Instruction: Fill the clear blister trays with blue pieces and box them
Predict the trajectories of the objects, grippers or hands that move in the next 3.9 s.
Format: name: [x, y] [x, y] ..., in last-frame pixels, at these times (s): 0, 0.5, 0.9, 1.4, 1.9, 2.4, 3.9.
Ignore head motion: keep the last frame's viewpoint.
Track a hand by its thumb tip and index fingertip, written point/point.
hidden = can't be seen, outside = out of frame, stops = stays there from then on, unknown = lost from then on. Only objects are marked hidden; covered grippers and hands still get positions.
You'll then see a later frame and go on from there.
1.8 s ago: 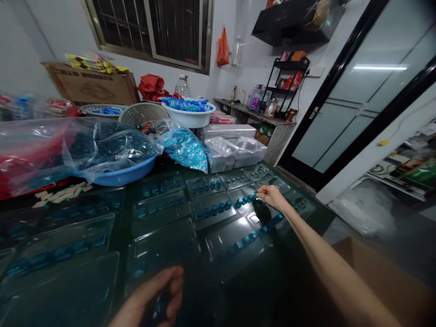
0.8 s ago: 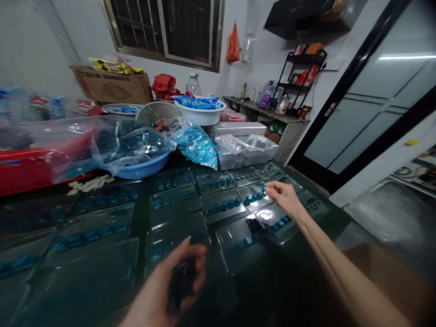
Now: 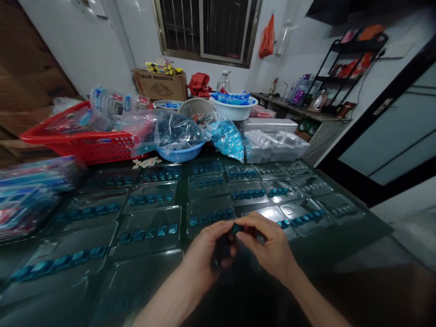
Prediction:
handful of blue plastic pieces: [221, 252] [235, 259] [238, 261] [220, 245] [219, 241] [217, 243] [216, 263]
small blue plastic piece: [236, 229] [250, 240] [255, 240] [299, 186] [289, 187] [281, 192] hidden
left hand: [232, 223]/[234, 230] [246, 237]/[247, 246] [251, 234]/[250, 247] [232, 221]/[237, 225] [229, 220]/[235, 225] [218, 216]/[232, 219] [226, 232]/[227, 240]
right hand: [242, 236]/[236, 225] [256, 247]/[253, 236] [259, 247]/[257, 238] [300, 184]/[301, 184] [288, 185]/[291, 186] [283, 191]/[283, 183] [236, 230]/[235, 229]

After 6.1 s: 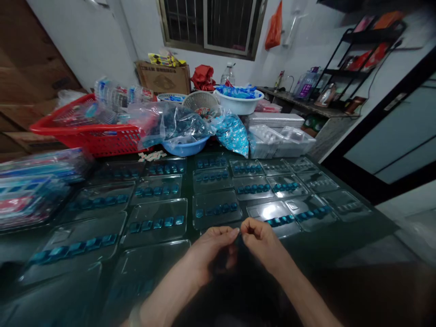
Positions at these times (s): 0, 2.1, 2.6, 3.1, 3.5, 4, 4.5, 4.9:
handful of blue plastic pieces: [221, 258] hidden hidden [208, 221] [210, 221] [200, 238] [188, 259] [192, 266]
small blue plastic piece: [240, 232] [299, 180] [293, 182] hidden hidden hidden hidden hidden
small blue plastic piece: hidden hidden hidden hidden [225, 213] [209, 227] [211, 219] [209, 224]
right hand: [244, 236]/[246, 238] [300, 176]/[302, 177] [293, 180]/[295, 180] unknown

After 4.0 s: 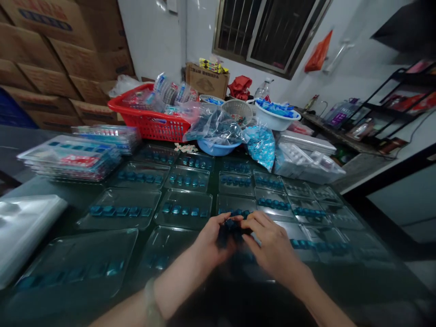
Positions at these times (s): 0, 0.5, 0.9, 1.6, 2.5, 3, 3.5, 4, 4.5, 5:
handful of blue plastic pieces: [229, 232] [223, 247] [226, 253] [238, 259] [240, 258] [249, 232] [237, 206] [236, 199] [241, 199] [243, 215]
small blue plastic piece: [240, 224] [245, 218] [244, 222] [256, 233] [257, 242] [266, 222] [297, 181] [288, 183] hidden hidden
left hand: [232, 214]/[239, 216] [234, 223]/[238, 223] [241, 223]/[241, 229] [255, 232]/[249, 239] [257, 237]/[250, 239] [264, 217]/[263, 220] [245, 192]/[246, 193] [246, 186]/[248, 191] [247, 188]/[250, 190] [254, 199]/[256, 200]
right hand: [250, 235]/[242, 231] [251, 219]/[248, 212] [247, 227]/[248, 218] [265, 237]/[257, 231] [265, 244]/[263, 240] [271, 231]/[268, 226] [298, 177]/[297, 179] [289, 182]/[289, 182] [288, 182]/[290, 181] [256, 209]/[253, 205]

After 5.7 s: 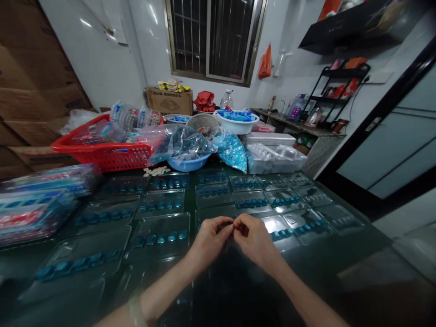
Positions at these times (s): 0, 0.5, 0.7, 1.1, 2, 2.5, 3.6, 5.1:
handful of blue plastic pieces: [218, 238] [221, 247] [223, 242] [235, 231] [223, 218] [224, 218] [229, 236] [223, 231]
small blue plastic piece: [233, 226] [237, 229] [238, 226] [246, 217] [272, 180] [271, 181] hidden hidden
small blue plastic piece: hidden hidden hidden hidden hidden hidden [242, 221] [239, 233]
left hand: [237, 225]/[241, 224] [235, 224]/[229, 234] [234, 221]/[232, 229] [247, 211]/[246, 221] [229, 201]/[233, 209] [231, 203]/[234, 210] [239, 217]/[245, 223] [240, 231]/[241, 240]
right hand: [237, 229]/[235, 232] [241, 229]/[242, 232] [244, 229]/[240, 222] [251, 222]/[247, 217] [271, 178]/[272, 177] [269, 180]/[270, 179] [245, 222]/[242, 218] [242, 235]/[238, 232]

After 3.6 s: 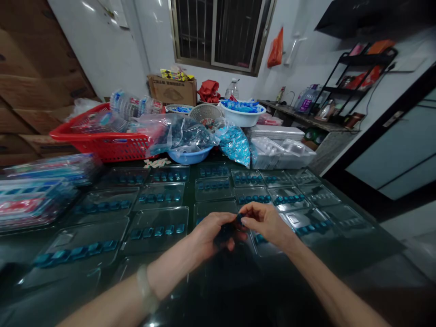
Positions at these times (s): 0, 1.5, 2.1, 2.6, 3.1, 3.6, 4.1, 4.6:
handful of blue plastic pieces: [225, 234] [219, 230] [225, 232] [223, 226] [227, 236] [222, 230] [232, 244] [235, 238]
small blue plastic piece: [240, 219] [236, 232] [241, 236] [241, 232] [240, 236] [243, 232] [251, 240] [254, 239]
left hand: [237, 215]/[244, 222] [237, 231]/[238, 240] [238, 237]/[241, 245] [241, 228]/[237, 235] [238, 240]/[240, 245] [240, 234]/[238, 236] [250, 239]/[250, 243] [252, 241]/[261, 242]
right hand: [243, 220]/[240, 216] [239, 235]/[235, 231] [245, 240]/[233, 233] [244, 231]/[237, 224] [247, 237]/[239, 234] [257, 237]/[252, 222] [255, 246]/[254, 234] [258, 243]/[259, 238]

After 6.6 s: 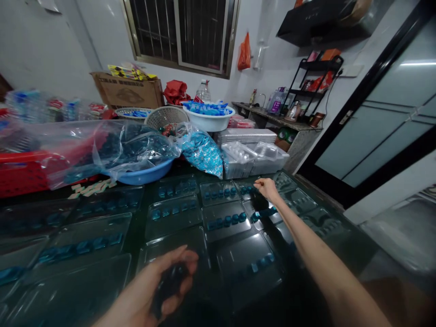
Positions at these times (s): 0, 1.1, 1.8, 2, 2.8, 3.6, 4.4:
handful of blue plastic pieces: [170, 285] [175, 290] [182, 292] [184, 295] [191, 298] [219, 238] [212, 279]
small blue plastic piece: [254, 185] [254, 187] [254, 188] hidden hidden [246, 202] [229, 250]
left hand: [187, 246]/[194, 256] [192, 254]/[199, 259] [197, 258]/[205, 265] [201, 261]/[208, 267] [209, 262]/[215, 266] [229, 214]/[234, 218] [228, 245]/[229, 252]

